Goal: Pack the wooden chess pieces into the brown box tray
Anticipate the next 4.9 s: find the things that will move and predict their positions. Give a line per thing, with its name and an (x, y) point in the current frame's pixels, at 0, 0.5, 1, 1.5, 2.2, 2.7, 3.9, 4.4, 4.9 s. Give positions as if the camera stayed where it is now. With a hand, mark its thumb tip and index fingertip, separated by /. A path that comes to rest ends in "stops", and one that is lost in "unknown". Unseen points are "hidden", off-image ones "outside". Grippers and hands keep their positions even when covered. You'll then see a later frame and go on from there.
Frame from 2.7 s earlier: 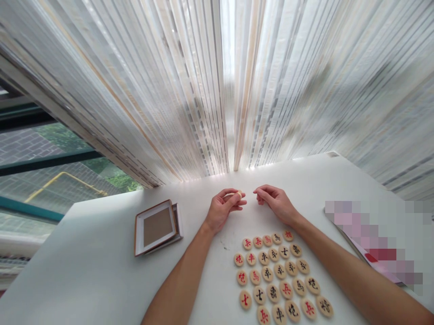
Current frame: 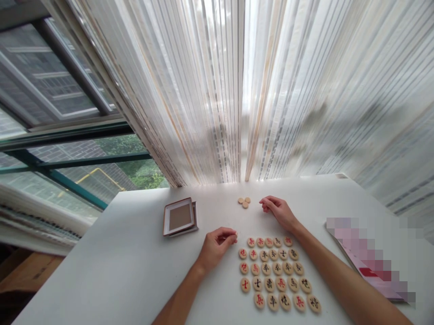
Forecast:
round wooden chess piece with red character: (235, 237) hidden hidden hidden (232, 252) stops
round wooden chess piece with red character: (245, 205) (245, 205) (245, 205) (245, 205) (245, 205) (245, 205) hidden (250, 207) (233, 242)
left hand: (235, 237)/(235, 235) (234, 251)/(234, 250) (234, 249)/(234, 249) (235, 250)/(235, 250) (223, 230)/(225, 235) (224, 230)/(228, 233) (232, 242)/(235, 242) (232, 242)/(235, 242) (232, 239)/(234, 237)
right hand: (263, 199)/(260, 203) (263, 200)/(260, 204) (262, 200)/(260, 204) (263, 199)/(260, 204) (262, 200)/(259, 204) (252, 208)/(252, 200) unknown

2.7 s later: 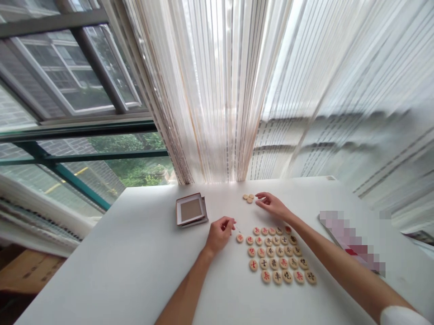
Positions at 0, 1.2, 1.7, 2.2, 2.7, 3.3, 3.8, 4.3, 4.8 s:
round wooden chess piece with red character: (250, 200) hidden (255, 202) (244, 228) (249, 274) (249, 288) stops
left hand: (234, 219)/(236, 224) (241, 230)/(243, 231) (241, 230)/(243, 231) (243, 226)/(243, 226) (249, 277)/(250, 272) (249, 291)/(250, 287) (252, 298)/(252, 288) (250, 295)/(251, 282) (246, 292)/(247, 285)

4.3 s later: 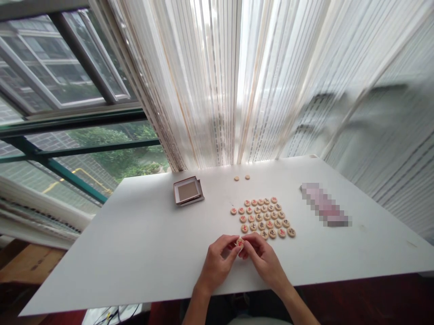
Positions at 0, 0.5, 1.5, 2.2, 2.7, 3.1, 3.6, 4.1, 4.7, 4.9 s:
right hand: (245, 243)/(242, 241) (242, 248)/(238, 237) (240, 249)/(237, 239) (242, 247)/(236, 240) (242, 247)/(237, 241) (242, 246)/(238, 241) (240, 247)/(237, 241) (239, 249)/(237, 240) (244, 244)/(240, 236) (244, 244)/(240, 236)

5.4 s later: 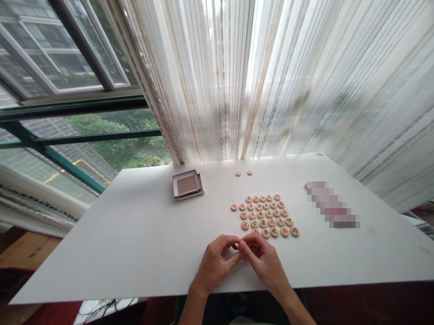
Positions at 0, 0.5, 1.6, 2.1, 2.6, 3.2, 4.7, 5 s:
round wooden chess piece with red character: (240, 242) (241, 242) (237, 242) (231, 217) (234, 216) stops
round wooden chess piece with red character: (250, 173) (250, 173) (250, 173) (250, 173) (250, 173) (250, 173) (245, 182) (243, 191)
left hand: (241, 251)/(242, 243) (240, 250)/(241, 239) (237, 248)/(239, 236) (232, 222)/(233, 215) (235, 220)/(238, 217) (235, 219)/(237, 217) (227, 213)/(229, 212) (227, 209)/(228, 210)
right hand: (242, 244)/(241, 244) (245, 242)/(240, 240) (243, 244)/(238, 241) (246, 243)/(241, 239) (245, 244)/(240, 242) (244, 244)/(240, 245) (244, 183)/(241, 182) (243, 191)/(239, 189)

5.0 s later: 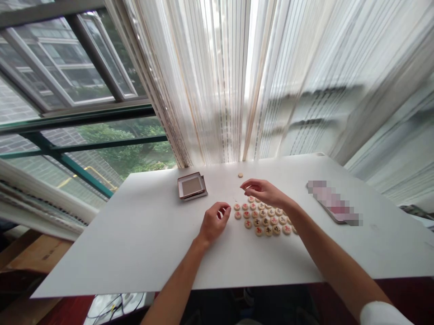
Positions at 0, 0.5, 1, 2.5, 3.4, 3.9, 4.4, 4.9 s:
round wooden chess piece with red character: (245, 190) (248, 195) (236, 200) (238, 200) (240, 201) (239, 198) (243, 193) (249, 192)
left hand: (230, 208)/(231, 209) (236, 198)/(236, 201) (237, 204)/(236, 203) (239, 204)/(238, 203) (243, 211)/(241, 204) (241, 207)/(239, 202) (240, 207)/(239, 200) (238, 205)/(238, 200)
right hand: (245, 191)/(241, 189) (248, 199)/(245, 196) (240, 206)/(236, 203) (240, 204)/(238, 202) (241, 201)/(238, 202) (241, 202)/(239, 201) (246, 195)/(244, 195) (250, 191)/(247, 189)

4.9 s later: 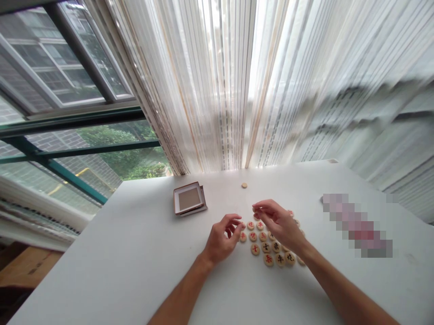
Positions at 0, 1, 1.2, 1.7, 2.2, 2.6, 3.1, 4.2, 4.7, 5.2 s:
round wooden chess piece with red character: (256, 215) (242, 223) (242, 224) (242, 222) (237, 219) (236, 218) (241, 225) (244, 249) stops
left hand: (243, 226)/(241, 219) (242, 225)/(243, 223) (243, 226)/(243, 223) (242, 225)/(241, 222) (239, 221)/(239, 216) (239, 221)/(236, 216) (243, 226)/(242, 224) (245, 251)/(242, 248) stops
right hand: (257, 211)/(253, 208) (248, 228)/(239, 224) (247, 229)/(239, 223) (249, 223)/(243, 220) (253, 219)/(248, 216) (253, 217)/(249, 215) (254, 217)/(250, 215) (258, 244)/(254, 233) (256, 240)/(257, 234) (254, 234)/(257, 232)

